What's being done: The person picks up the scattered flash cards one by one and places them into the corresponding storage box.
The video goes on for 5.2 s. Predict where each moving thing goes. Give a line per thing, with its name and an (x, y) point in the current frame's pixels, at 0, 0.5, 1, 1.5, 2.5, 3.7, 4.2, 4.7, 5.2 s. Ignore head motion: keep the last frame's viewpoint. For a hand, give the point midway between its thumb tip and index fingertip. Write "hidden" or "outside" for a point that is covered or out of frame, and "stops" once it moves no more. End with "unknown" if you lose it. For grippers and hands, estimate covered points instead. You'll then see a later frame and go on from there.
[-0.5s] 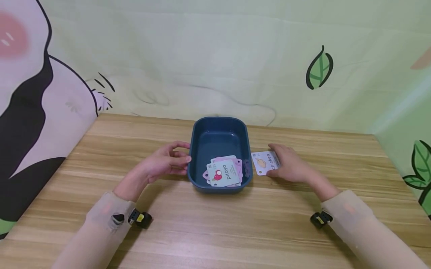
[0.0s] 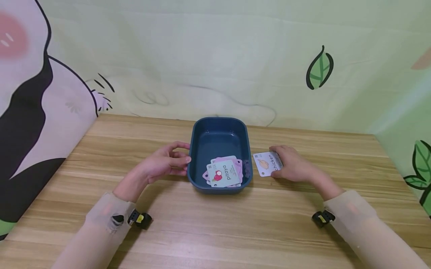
white chicken flash card: (268, 164) (270, 165) (274, 168) (275, 168) (273, 167) (268, 147) (257, 150) (247, 158) (243, 160)
right hand: (264, 158) (265, 161) (269, 166) (271, 162) (271, 156) (270, 139) (260, 142) (250, 150) (247, 151)

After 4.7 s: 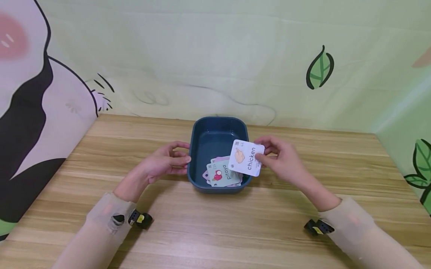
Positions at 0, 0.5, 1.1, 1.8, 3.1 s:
white chicken flash card: (246, 158) (243, 160) (240, 163) (239, 167) (228, 174)
right hand: (250, 149) (246, 151) (243, 153) (240, 156) (237, 165)

